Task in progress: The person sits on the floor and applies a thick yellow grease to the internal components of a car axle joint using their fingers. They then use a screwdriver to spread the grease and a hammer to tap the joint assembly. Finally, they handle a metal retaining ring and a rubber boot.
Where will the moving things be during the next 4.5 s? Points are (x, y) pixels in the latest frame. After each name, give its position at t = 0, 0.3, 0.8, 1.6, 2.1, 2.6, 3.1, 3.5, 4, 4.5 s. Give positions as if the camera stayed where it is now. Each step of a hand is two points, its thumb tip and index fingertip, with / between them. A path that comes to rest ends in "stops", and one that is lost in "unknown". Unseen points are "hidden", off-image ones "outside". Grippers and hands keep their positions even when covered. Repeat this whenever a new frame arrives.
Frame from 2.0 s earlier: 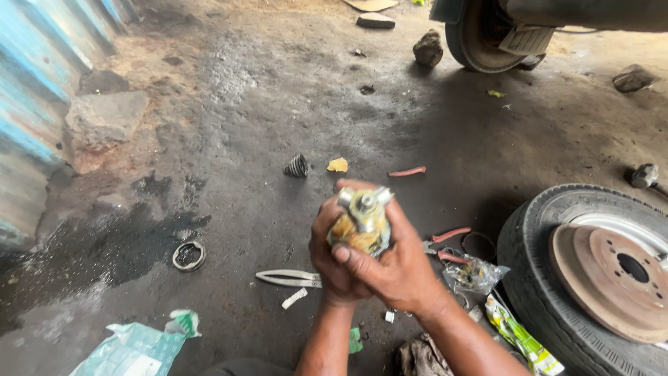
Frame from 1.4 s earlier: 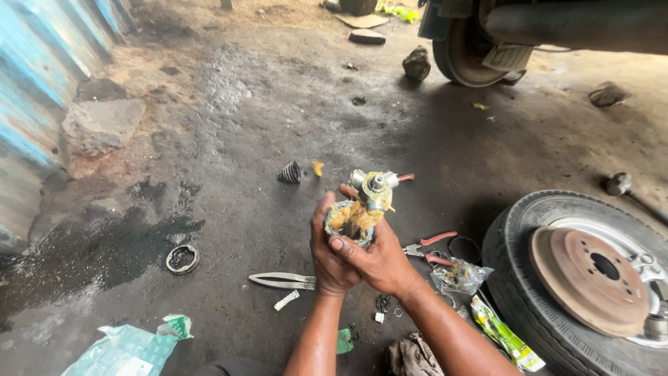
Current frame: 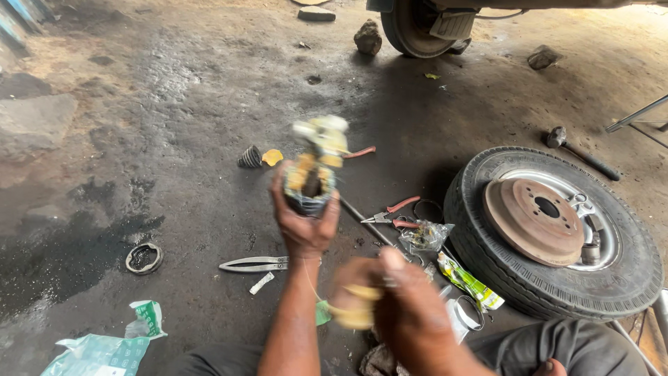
drive axle shaft with black rubber boots: (309, 190) (285, 189) (296, 189) (295, 191) (294, 193) (295, 191) (324, 195) (332, 209) (341, 212) (299, 201)
greasy three-pronged tripod joint: (324, 136) (270, 133) (288, 136) (289, 137) (287, 138) (289, 137) (355, 156) (397, 194) (412, 196) (323, 166)
left hand: (333, 193)/(283, 162) (314, 190)/(265, 165) (325, 193)/(276, 165) (324, 194)/(274, 166) (325, 192)/(275, 166) (324, 191)/(275, 164) (345, 203)/(309, 167) (348, 236)/(347, 188) (355, 237)/(351, 191) (320, 220)/(313, 180)
right hand: (386, 266)/(349, 281) (441, 268)/(444, 275) (426, 278)/(437, 284) (430, 262)/(450, 254) (403, 285)/(410, 269) (460, 247)/(457, 241) (384, 208)/(377, 159) (373, 117)/(331, 188) (448, 110)/(371, 196) (507, 176)/(446, 180)

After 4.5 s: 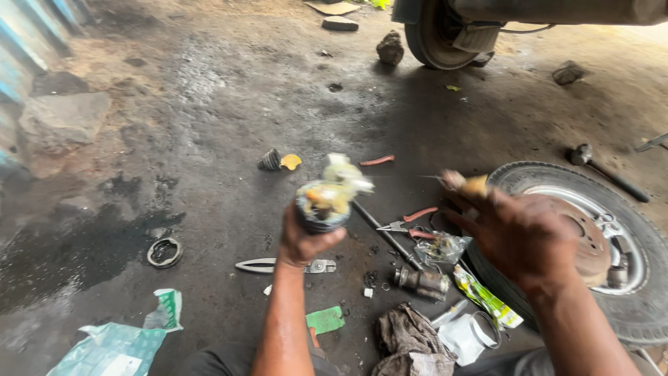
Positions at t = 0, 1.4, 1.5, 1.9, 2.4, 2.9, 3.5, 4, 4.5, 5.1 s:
drive axle shaft with black rubber boots: (322, 209) (368, 244) (369, 247) (372, 249) (368, 250) (364, 238) (355, 238) (347, 236) (344, 231) (342, 230)
greasy three-pronged tripod joint: (347, 175) (447, 256) (449, 257) (444, 268) (421, 265) (415, 227) (391, 225) (376, 221) (365, 212) (360, 209)
left hand: (341, 229)/(336, 189) (368, 279)/(380, 246) (367, 281)/(381, 248) (368, 287)/(386, 241) (372, 290)/(388, 241) (375, 276)/(383, 225) (368, 270)/(370, 220) (366, 267)/(364, 215) (362, 259)/(356, 205) (360, 257)/(354, 208)
right hand: (533, 194)/(469, 195) (406, 228)/(368, 243) (406, 227)/(373, 248) (430, 244)/(372, 250) (424, 264)/(372, 242) (417, 266)/(393, 245) (449, 291)/(413, 247) (458, 274)/(460, 277) (441, 277)/(452, 283) (444, 299)/(446, 293)

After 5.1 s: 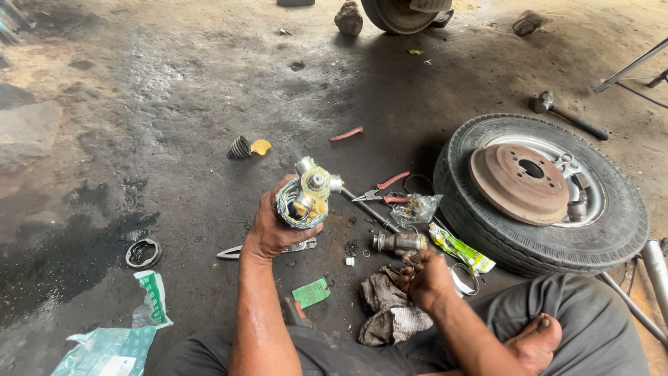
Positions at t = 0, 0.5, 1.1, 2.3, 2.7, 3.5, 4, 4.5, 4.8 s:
drive axle shaft with black rubber boots: (301, 206) (305, 202) (314, 209) (295, 196) (288, 194) (283, 191) (279, 190) (278, 191) (270, 191)
greasy three-pronged tripod joint: (316, 183) (327, 171) (354, 184) (297, 154) (283, 149) (276, 146) (273, 145) (275, 149) (259, 153)
left hand: (322, 229)/(310, 183) (326, 226)/(312, 175) (332, 237)/(327, 190) (318, 199)/(287, 171) (312, 194)/(282, 172) (308, 191)/(278, 169) (306, 190)/(275, 169) (305, 188)/(272, 166) (302, 190)/(264, 165)
right hand: (416, 259)/(418, 253) (402, 251)/(406, 241) (346, 220)/(338, 204) (343, 290)/(307, 237) (417, 250)/(441, 243) (408, 245)/(448, 237) (373, 257)/(397, 239) (383, 252)/(392, 190) (369, 271)/(372, 215)

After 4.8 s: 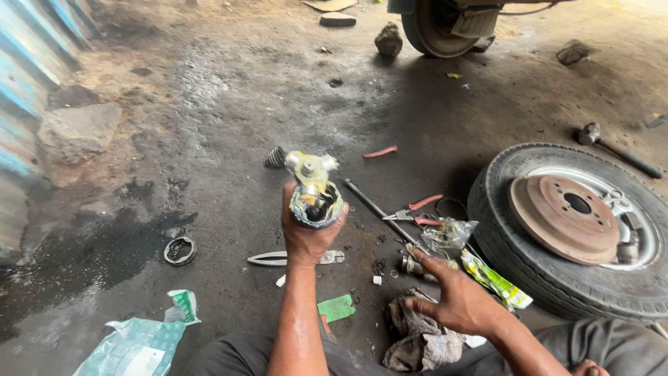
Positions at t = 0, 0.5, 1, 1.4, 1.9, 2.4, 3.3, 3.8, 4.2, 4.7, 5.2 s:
drive axle shaft with black rubber boots: (316, 206) (366, 225) (375, 229) (363, 203) (373, 227) (223, 240) (227, 231) (235, 221) (248, 216) (243, 219) (244, 218)
greasy three-pronged tripod joint: (310, 169) (425, 225) (440, 228) (409, 152) (524, 262) (363, 226) (337, 247) (339, 241) (333, 239) (348, 238) (341, 237)
long steel rod: (388, 221) (388, 221) (388, 221) (388, 221) (388, 221) (388, 221) (388, 221) (384, 208) (390, 175) (373, 201) (357, 222)
left hand: (347, 208)/(314, 181) (390, 233)/(367, 202) (400, 236)/(379, 206) (335, 238)/(337, 234) (324, 201)/(335, 204) (185, 227)/(164, 213) (237, 216)/(202, 192) (249, 209)/(219, 184) (270, 208)/(232, 176) (269, 212)/(229, 180) (273, 209)/(228, 177)
right hand: (406, 297)/(412, 240) (409, 255)/(414, 206) (425, 261)/(434, 224) (406, 197)/(401, 154) (491, 287)/(494, 231) (432, 318)/(443, 276) (396, 280)/(388, 264) (395, 225)/(404, 213) (400, 255)/(402, 230) (396, 268)/(394, 237) (391, 273)/(383, 242)

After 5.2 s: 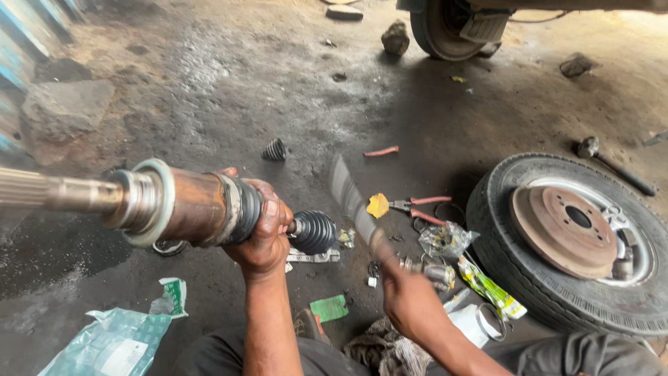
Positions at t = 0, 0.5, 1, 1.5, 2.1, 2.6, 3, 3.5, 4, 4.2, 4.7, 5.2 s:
drive axle shaft with black rubber boots: (245, 214) (244, 215) (249, 219) (253, 221) (270, 217) (263, 220) (245, 212) (258, 210) (270, 216) (280, 214) (279, 220) (278, 238)
greasy three-pronged tripod joint: (347, 237) (342, 241) (339, 252) (344, 248) (345, 262) (342, 262) (345, 240) (349, 247) (355, 259) (356, 264) (366, 270) (373, 268)
long steel rod: (363, 222) (358, 250) (360, 254) (366, 259) (367, 262) (382, 268) (365, 251) (369, 257) (373, 266) (385, 233) (389, 225) (395, 209)
left hand: (277, 206)/(230, 169) (276, 207)/(227, 175) (279, 208)/(231, 175) (281, 211)/(231, 179) (293, 210)/(249, 180) (286, 206)/(247, 181) (276, 203)/(231, 173) (288, 203)/(244, 171) (296, 206)/(255, 178) (304, 205)/(263, 181) (303, 229)/(280, 180) (301, 265)/(291, 200)
right hand: (392, 276)/(385, 243) (385, 285)/(373, 254) (389, 283)/(382, 261) (394, 289)/(384, 257) (387, 298)/(374, 266) (400, 303)/(390, 277) (390, 288)/(379, 267) (392, 282)/(382, 249) (394, 292)/(385, 258) (404, 288)/(397, 252) (416, 267)/(405, 242) (438, 250)/(423, 234)

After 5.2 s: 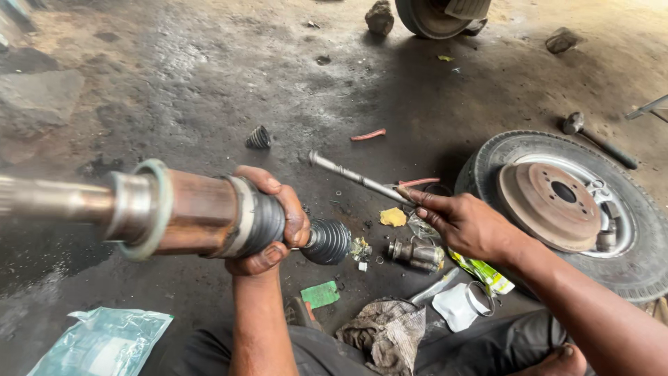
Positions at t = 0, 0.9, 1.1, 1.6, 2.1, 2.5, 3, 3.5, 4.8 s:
drive axle shaft with black rubber boots: (256, 221) (255, 197) (242, 188) (244, 193) (249, 186) (212, 194) (215, 191) (230, 192) (208, 206)
greasy three-pronged tripod joint: (360, 249) (363, 243) (378, 237) (355, 245) (356, 249) (356, 249) hidden hidden (427, 286)
long steel rod: (381, 189) (399, 192) (380, 219) (372, 247) (386, 214) (412, 248) (394, 268) stops
left hand: (280, 248)/(268, 182) (286, 198)/(252, 154) (275, 179)/(240, 152) (278, 175)/(252, 169) (278, 167)/(255, 167) (243, 170)/(229, 176) (245, 176)/(218, 173) (262, 178)/(234, 173) (222, 191)/(208, 177)
right hand: (424, 227)/(409, 212) (424, 235)/(419, 198) (401, 271)/(399, 238) (396, 271)/(387, 243) (405, 260)/(397, 230) (426, 287)/(424, 246) (349, 258)/(351, 238) (406, 354)/(392, 338) (428, 309)/(415, 285)

